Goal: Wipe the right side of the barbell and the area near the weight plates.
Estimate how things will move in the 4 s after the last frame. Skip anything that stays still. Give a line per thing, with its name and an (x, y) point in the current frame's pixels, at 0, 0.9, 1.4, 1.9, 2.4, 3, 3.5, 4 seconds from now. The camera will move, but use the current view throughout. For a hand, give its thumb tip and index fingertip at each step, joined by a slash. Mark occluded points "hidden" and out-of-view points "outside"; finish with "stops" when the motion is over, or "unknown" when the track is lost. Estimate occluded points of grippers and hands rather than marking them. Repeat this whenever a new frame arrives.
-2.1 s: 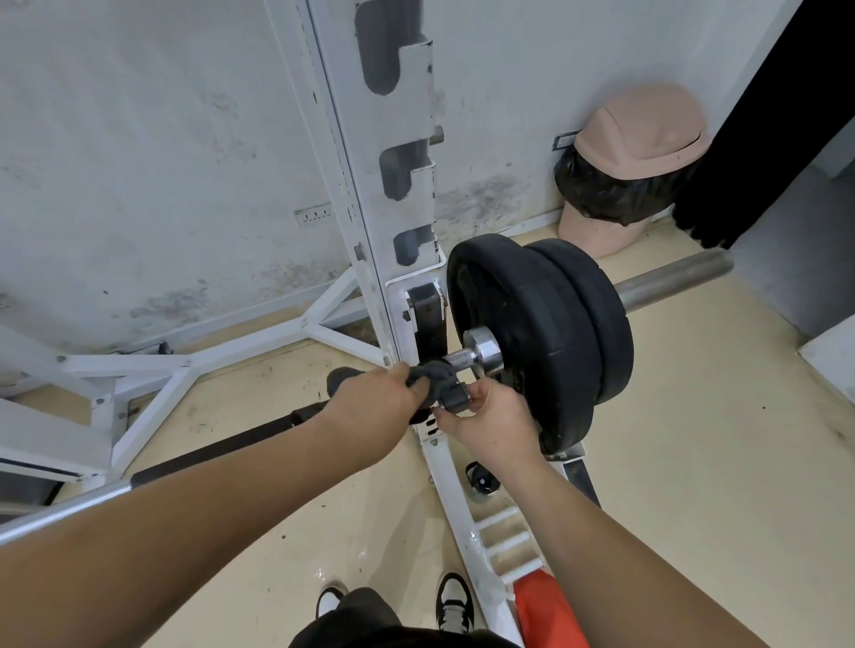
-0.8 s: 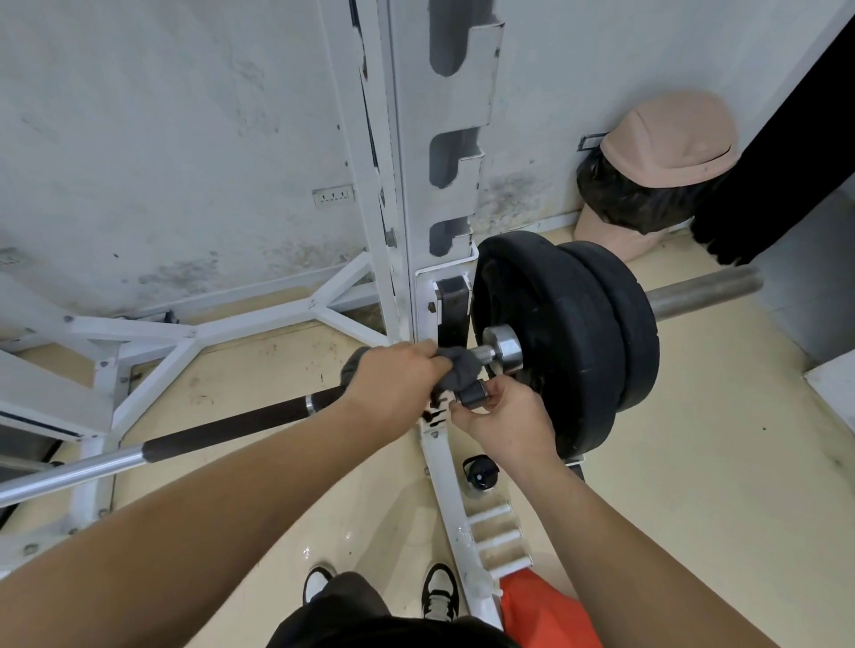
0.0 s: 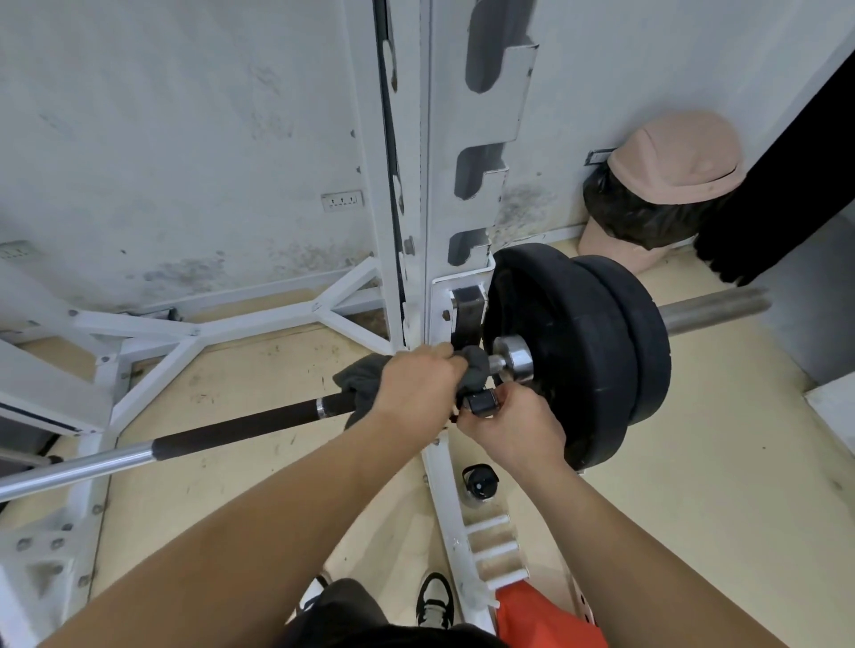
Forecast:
gray and green rag: (371, 378) (412, 375) (344, 390) (381, 383) (401, 387) (414, 392) (307, 405) (396, 354)
left hand: (441, 382)/(449, 378) (411, 363)/(409, 369) (341, 373)/(336, 387) (364, 380)/(359, 387) (368, 404)/(387, 389) (381, 419)/(400, 404) (361, 434)/(375, 415) (372, 373)/(374, 349)
right hand: (466, 412)/(485, 414) (459, 392)/(487, 406) stops

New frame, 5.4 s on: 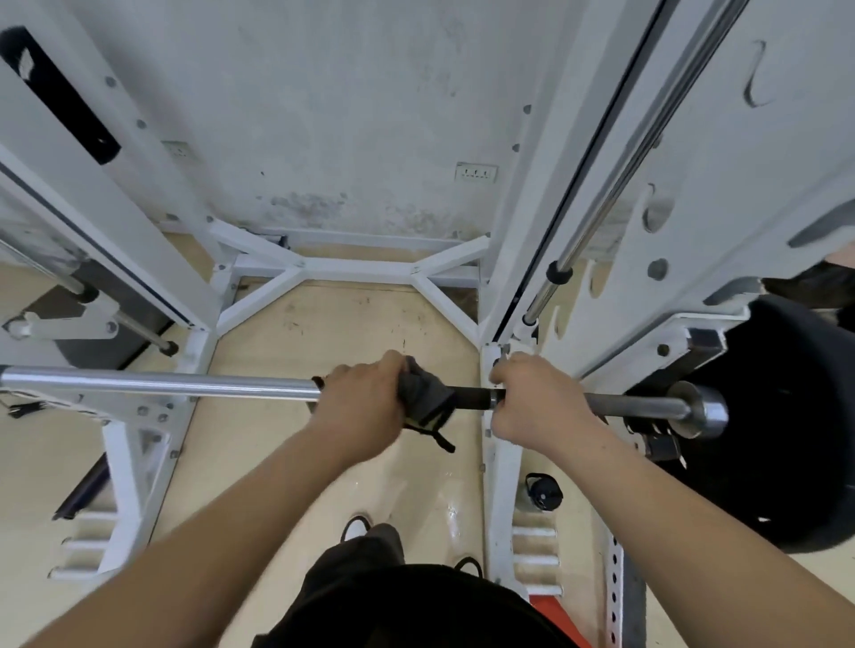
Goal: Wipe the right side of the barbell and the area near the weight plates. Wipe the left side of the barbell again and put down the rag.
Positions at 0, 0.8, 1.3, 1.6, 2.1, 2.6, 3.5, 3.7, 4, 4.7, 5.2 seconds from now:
gray and green rag: (417, 393) (402, 399) (384, 404) (427, 425) (369, 453) (437, 413) (473, 439) (403, 381) (435, 381) (569, 384) (538, 398)
left hand: (390, 389)/(398, 374) (373, 393)/(374, 388) (365, 402)/(368, 398) (419, 466)/(427, 455) (360, 453)/(347, 434) (405, 412)/(404, 402) (425, 400)/(418, 405) (402, 347)/(384, 349) (478, 391)/(468, 373) (602, 427)/(615, 408) (538, 430)/(555, 416)
right hand: (504, 409)/(497, 398) (496, 397)/(496, 397) (499, 397)/(496, 400) (501, 399)/(498, 403) (502, 402)/(499, 402) (504, 401)/(500, 403) (500, 402)/(497, 409) (545, 403)/(544, 409) (613, 439)/(616, 436) (652, 453)/(639, 436) (643, 452)/(645, 437)

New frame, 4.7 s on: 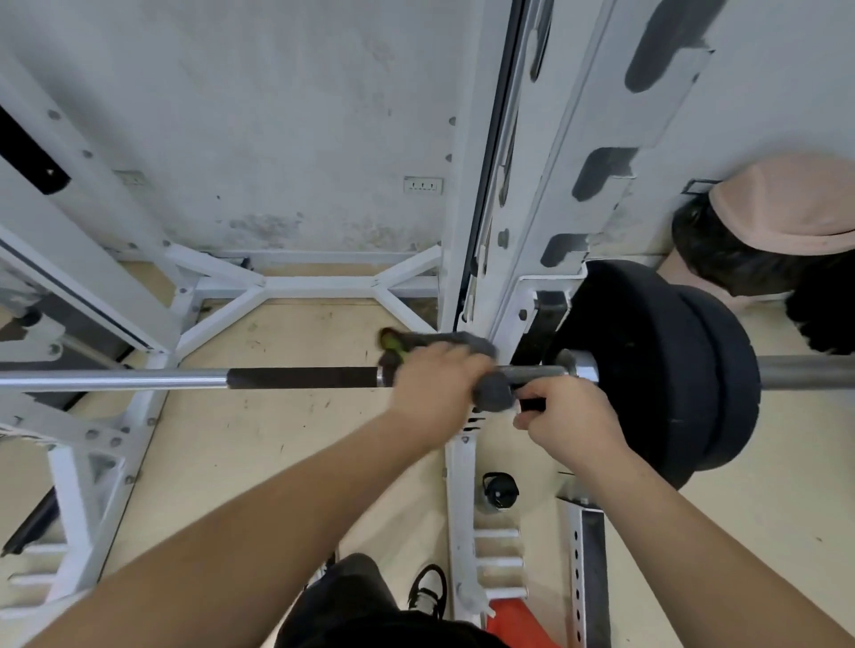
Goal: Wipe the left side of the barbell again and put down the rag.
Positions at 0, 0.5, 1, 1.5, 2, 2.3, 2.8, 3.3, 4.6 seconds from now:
gray and green rag: (448, 355) (421, 371) (302, 370) (285, 367) (314, 332) (323, 372) (100, 396) outside outside
left hand: (478, 393)/(492, 375) (422, 401)/(438, 387) (327, 415)/(346, 397) (340, 389)/(325, 366) (327, 371)/(334, 336) (335, 418)/(350, 394) (71, 378)/(76, 368) outside outside
right hand: (525, 414)/(514, 400) (518, 414)/(523, 401) (498, 387)/(511, 397) (426, 389)/(429, 384) (410, 325)/(402, 336) (365, 326)/(363, 350) (150, 323)/(146, 339) outside outside

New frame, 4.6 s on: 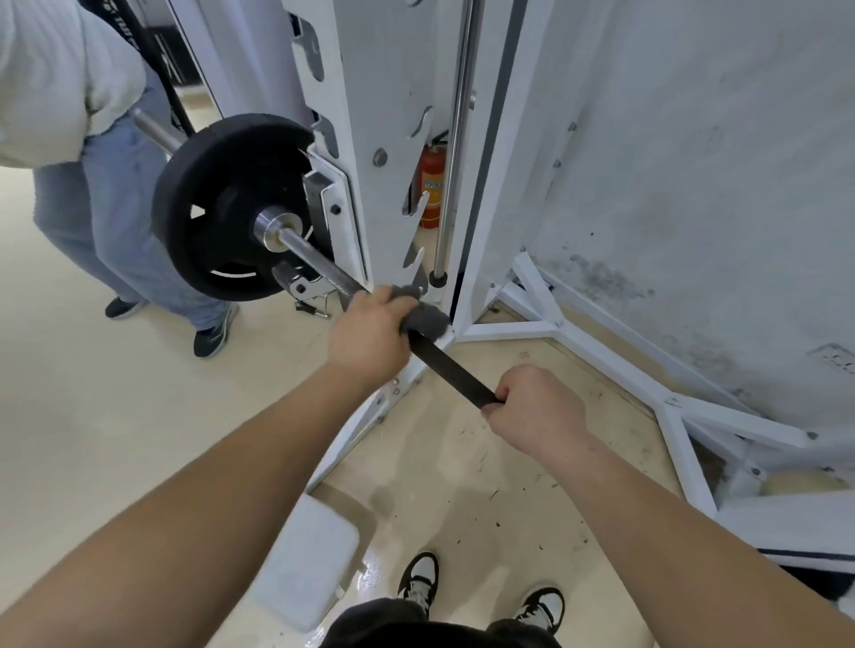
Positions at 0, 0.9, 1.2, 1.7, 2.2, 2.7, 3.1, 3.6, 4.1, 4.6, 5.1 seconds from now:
gray and green rag: (417, 317) (425, 349) (486, 350) (382, 399) (426, 381) (452, 407) (508, 454) (454, 394) (523, 386) (544, 407) (677, 528)
left hand: (401, 326)/(414, 303) (458, 382)/(472, 353) (472, 376)/(482, 353) (369, 394)/(370, 390) (393, 355)/(408, 346) (422, 373)/(443, 368) (478, 413)/(504, 409) (421, 340)/(430, 338) (506, 387)/(507, 378) (559, 459)/(573, 449) (652, 526)/(665, 520)
right hand: (492, 404)/(502, 413) (516, 388)/(515, 406) (570, 382)/(563, 408) (510, 384)/(503, 392) (478, 384)/(478, 398) (478, 384)/(474, 391) (528, 393)/(527, 406) (530, 406)/(526, 418) (527, 430)/(529, 441) (603, 409)/(589, 414) (668, 438)/(660, 456)

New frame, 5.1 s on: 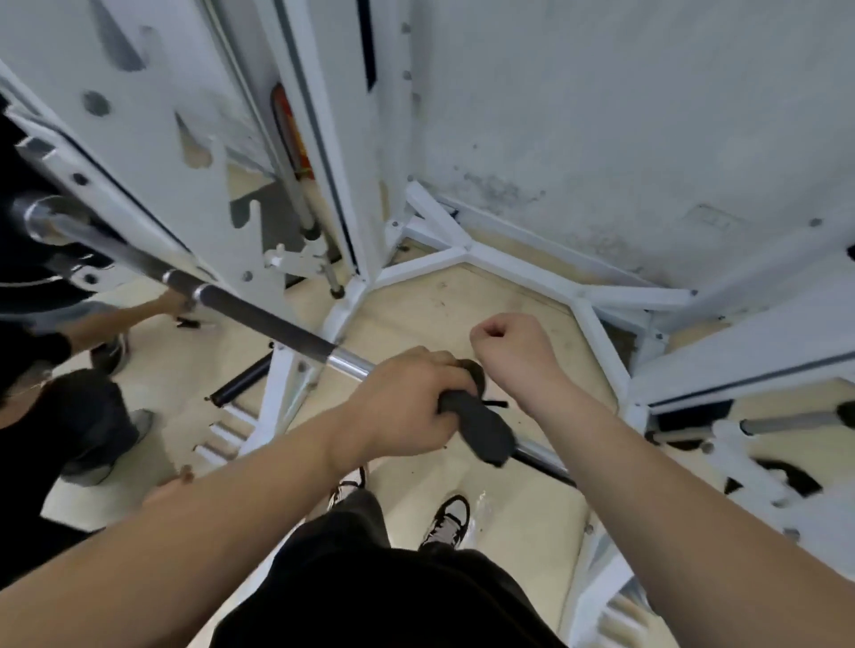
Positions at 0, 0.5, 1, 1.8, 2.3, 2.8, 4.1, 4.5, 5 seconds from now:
gray and green rag: (476, 414) (426, 376) (297, 322) (213, 263) (170, 262) (59, 245) (91, 235) (100, 239) (117, 247)
left hand: (449, 420)/(469, 410) (391, 362)/(396, 364) (275, 304)/(286, 308) (207, 313)/(221, 301) (134, 276)/(148, 265) (44, 254)/(41, 227) (81, 266)/(93, 257) (98, 271)/(112, 256) (141, 292)/(147, 270)
right hand: (479, 334)/(471, 352) (449, 337)/(443, 353) (355, 318)/(351, 324) (255, 298)/(258, 306) (203, 290)/(220, 297) (160, 279)/(186, 282) (163, 272)/(167, 279) (157, 269)/(171, 282) (211, 279)/(211, 287)

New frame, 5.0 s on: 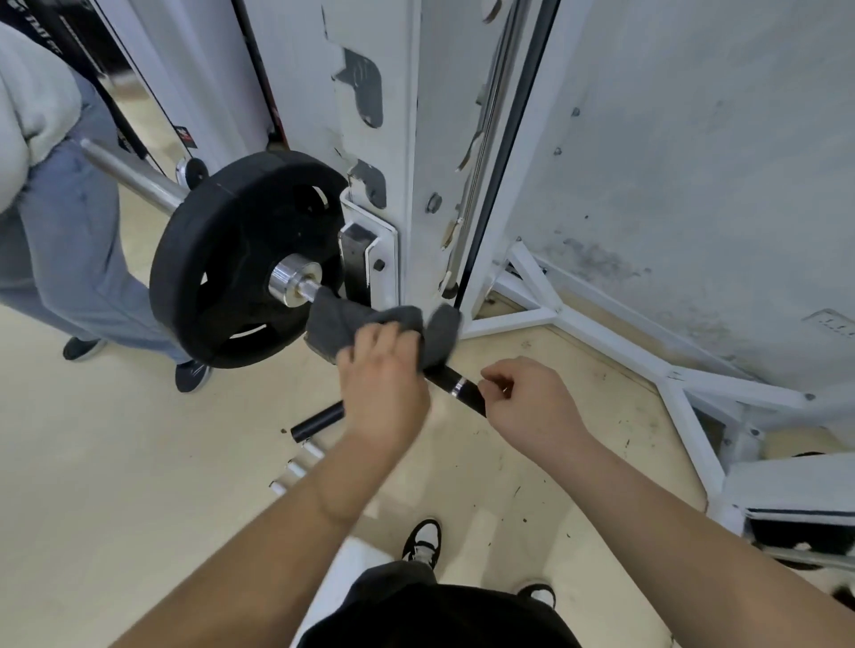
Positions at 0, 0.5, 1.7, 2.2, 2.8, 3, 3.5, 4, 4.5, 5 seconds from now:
gray and green rag: (382, 329) (374, 420) (540, 473) (514, 443) (574, 485) (519, 446) (518, 454) (378, 314) (545, 528) outside
left hand: (401, 380)/(405, 355) (367, 381)/(369, 384) (518, 457)/(533, 442) (499, 426)/(497, 422) (587, 479)/(582, 493) (503, 424)/(494, 436) (503, 422)/(500, 437) (393, 309)/(374, 337) (519, 462)/(535, 456) outside
right hand: (488, 381)/(480, 387) (483, 381)/(477, 391) (597, 458)/(586, 459) (605, 478)/(586, 463) (658, 491)/(636, 468) (640, 484)/(619, 467) (562, 438)/(551, 425) (499, 399)/(489, 395) (587, 463)/(578, 467) outside

